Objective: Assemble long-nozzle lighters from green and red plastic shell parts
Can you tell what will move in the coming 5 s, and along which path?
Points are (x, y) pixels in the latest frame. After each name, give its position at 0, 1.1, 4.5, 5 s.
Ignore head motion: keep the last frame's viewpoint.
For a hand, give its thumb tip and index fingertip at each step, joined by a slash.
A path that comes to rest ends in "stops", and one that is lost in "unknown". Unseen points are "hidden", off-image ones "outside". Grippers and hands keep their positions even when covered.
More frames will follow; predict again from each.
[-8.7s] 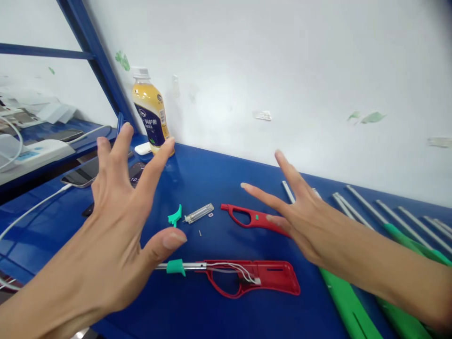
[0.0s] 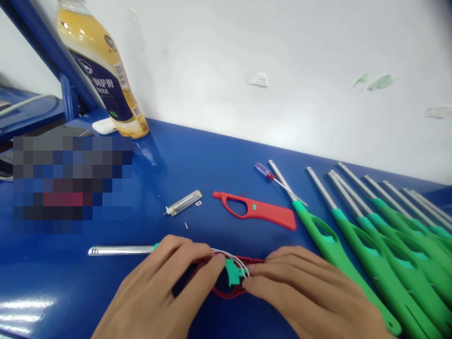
metal nozzle with green collar and white wires: (162, 250) hidden hidden (167, 272)
right hand: (270, 283)/(248, 291) (289, 295)/(257, 293) (261, 288)/(245, 262) (261, 286)/(246, 261)

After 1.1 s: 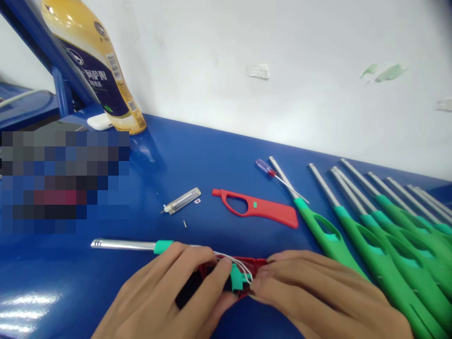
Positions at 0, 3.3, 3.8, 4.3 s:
right hand: (292, 297)/(258, 295) (261, 289)/(245, 261) (261, 287)/(246, 260) (260, 288)/(245, 257)

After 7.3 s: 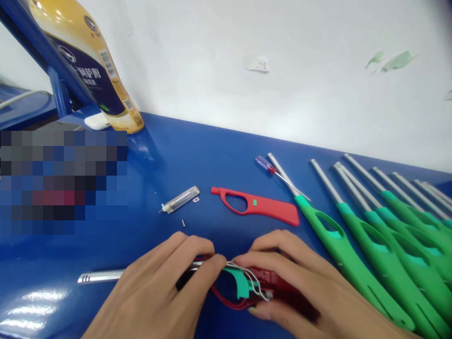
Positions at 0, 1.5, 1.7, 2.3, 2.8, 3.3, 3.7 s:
metal nozzle with green collar and white wires: (162, 270) (172, 258) stops
left hand: (190, 277)/(221, 264) (186, 269)/(210, 253) (175, 264)/(209, 260) (165, 266)/(219, 257) (173, 266)/(222, 263) (164, 273)/(222, 260) (177, 269)/(224, 262)

